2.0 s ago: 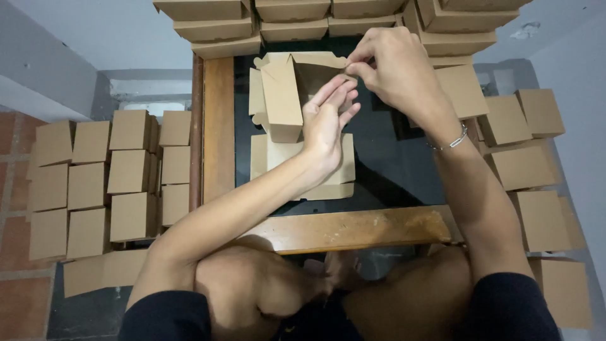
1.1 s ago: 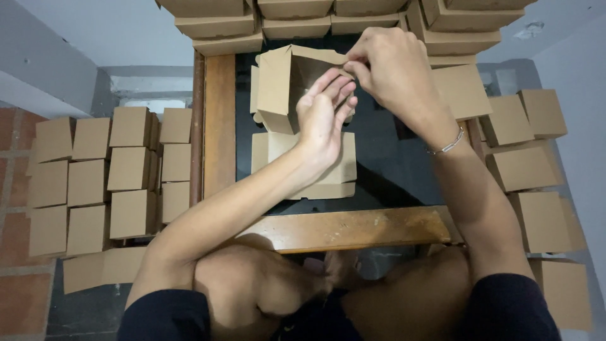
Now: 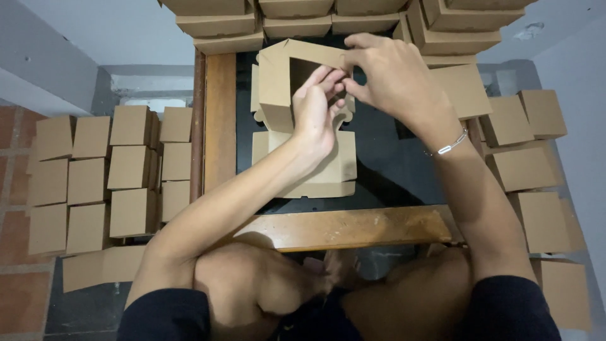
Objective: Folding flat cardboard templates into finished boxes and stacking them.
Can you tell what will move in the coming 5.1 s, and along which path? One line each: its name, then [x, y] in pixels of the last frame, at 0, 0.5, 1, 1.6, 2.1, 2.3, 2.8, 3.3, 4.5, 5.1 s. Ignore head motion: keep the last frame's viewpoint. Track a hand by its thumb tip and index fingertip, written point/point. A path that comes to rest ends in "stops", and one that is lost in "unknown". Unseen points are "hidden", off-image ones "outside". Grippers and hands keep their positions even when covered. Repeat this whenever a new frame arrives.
brown cardboard box: [295, 85] [299, 116] [297, 119] [297, 117] [297, 119] [294, 120] [294, 114] [296, 116] [293, 114] [298, 117]
left hand: [333, 85]/[333, 64] [388, 108]/[358, 67] [414, 192]/[413, 140] [406, 189]/[406, 139] [393, 150]/[381, 101] [379, 163]/[382, 112] [332, 154]/[325, 159] [337, 157]/[331, 159] [341, 165]/[329, 155] [349, 165]/[336, 164]
right hand: [346, 78]/[352, 75] [342, 69]/[339, 84] [331, 87]/[330, 99] [335, 94]/[340, 99] [317, 92]/[324, 98] [320, 92]/[328, 96] [330, 93]/[330, 101] [330, 92]/[329, 95] [327, 98]/[326, 92] [328, 99]/[329, 94]

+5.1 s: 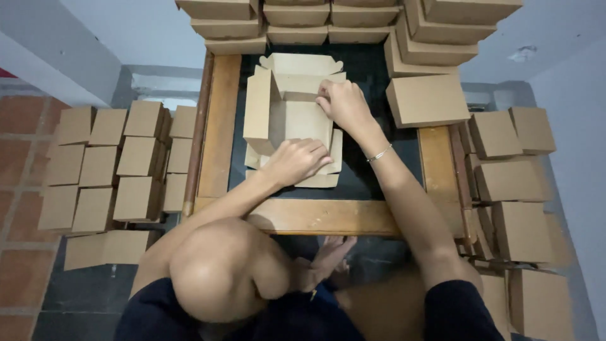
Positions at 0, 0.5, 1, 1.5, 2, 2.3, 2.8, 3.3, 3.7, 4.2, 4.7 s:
brown cardboard box: [290, 114] [295, 112] [295, 95] [293, 96] [293, 93] [299, 98] [297, 102] [299, 102] [298, 103] [295, 114] [300, 111]
left hand: [331, 158]/[321, 157] [339, 184]/[340, 164] [275, 135]/[256, 54] [283, 130]/[278, 62] [291, 105]/[283, 58] [298, 117]/[297, 70] [294, 117]/[299, 83] [299, 117]/[301, 89] [257, 80]/[272, 58] [281, 85]/[283, 83] [287, 88]/[285, 80]
right hand: [319, 100]/[320, 96] [320, 94]/[323, 88] [335, 80]/[337, 75] [340, 66]/[330, 56] [298, 125]/[306, 68] [320, 128]/[316, 66] [309, 128]/[312, 79] [314, 127]/[314, 78] [314, 129]/[312, 77] [302, 142]/[310, 71] [314, 136]/[314, 68]

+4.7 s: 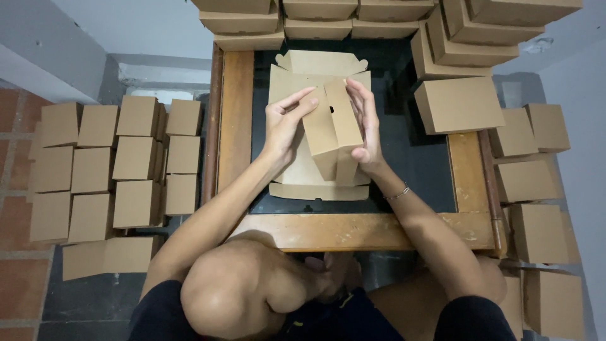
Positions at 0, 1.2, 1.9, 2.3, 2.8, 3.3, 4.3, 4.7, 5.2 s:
brown cardboard box: [332, 128] [335, 83] [335, 89] [325, 89] [320, 89] [324, 93] stops
left hand: [316, 100]/[311, 88] [321, 103]/[300, 80] [316, 105]/[302, 70] [319, 133]/[308, 98] [315, 123]/[284, 52] [316, 129]/[295, 66] [316, 128]/[285, 57] [317, 132]/[280, 55] [317, 128]/[310, 78]
right hand: [357, 163]/[351, 79] [334, 113]/[386, 59] [347, 104]/[374, 65] [341, 125]/[344, 93] [316, 118]/[311, 101] [319, 124]/[318, 105] [306, 75]/[309, 72] [280, 89]/[281, 60] [326, 128]/[345, 80]

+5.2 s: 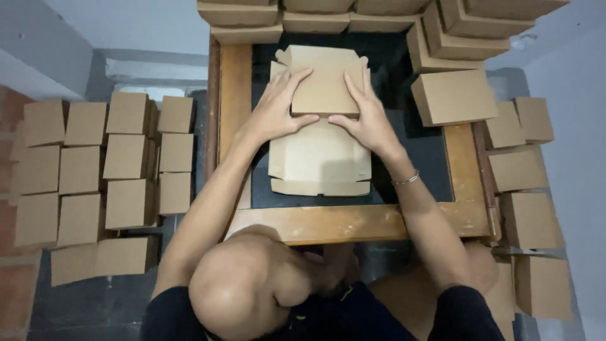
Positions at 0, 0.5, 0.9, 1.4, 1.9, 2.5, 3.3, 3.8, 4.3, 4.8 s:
brown cardboard box: [327, 87] [341, 55] [465, 74] [474, 78] stops
left hand: [320, 119]/[312, 69] [324, 87]/[294, 45] [443, 121]/[424, 65] [453, 96]/[427, 73] [456, 93]/[431, 70] [343, 75]/[334, 46] [328, 68]/[334, 49] [313, 68]/[310, 47] [300, 61]/[309, 47] [288, 78]/[302, 78]
right hand: [328, 119]/[346, 71] [367, 88]/[395, 55] [500, 108]/[516, 87] [521, 91]/[519, 88] [523, 94]/[525, 90] [351, 115]/[351, 86] [334, 67]/[341, 40] [334, 63]/[332, 54] [337, 63]/[339, 48] [348, 80]/[343, 77]

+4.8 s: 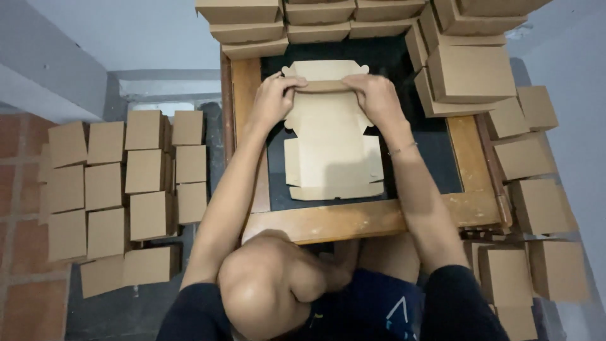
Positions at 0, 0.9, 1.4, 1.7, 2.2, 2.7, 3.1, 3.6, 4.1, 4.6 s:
flat cardboard box template: [330, 137] [336, 142] [340, 142] [343, 140] [341, 140] [340, 139] [340, 138] [339, 143] [335, 137] [339, 129]
left hand: [296, 87]/[308, 87] [304, 111]/[309, 92] [329, 112]/[313, 85] [338, 115]/[331, 87] [336, 119]/[325, 86] [330, 120]/[315, 83] [335, 120]/[316, 89] [342, 128]/[331, 94] [332, 98]/[318, 83] [332, 94]/[328, 73]
right hand: [352, 85]/[347, 83] [337, 115]/[329, 93] [342, 108]/[339, 86] [343, 103]/[341, 88] [321, 103]/[324, 88] [344, 104]/[345, 86] [341, 106]/[342, 89] [335, 111]/[332, 87] [323, 168]/[320, 131] [330, 145]/[329, 119]

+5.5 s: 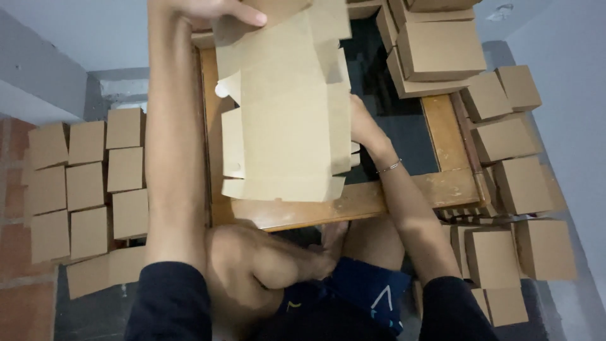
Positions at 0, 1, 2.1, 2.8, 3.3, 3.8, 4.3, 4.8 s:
flat cardboard box template: [284, 99] [306, 109] stops
left hand: [268, 27]/[271, 17] [298, 80]/[317, 72] [296, 97]/[291, 71] [301, 97]/[298, 73] [310, 101]/[306, 74] [305, 105]/[294, 68] [315, 114]/[302, 74] [300, 113]/[280, 67]
right hand: [333, 105]/[331, 111] [318, 111]/[310, 93] [294, 97]/[286, 76] [301, 99]/[294, 80] [323, 88]/[316, 77] [327, 88]/[318, 82] [306, 93]/[296, 77] [326, 88]/[318, 81]

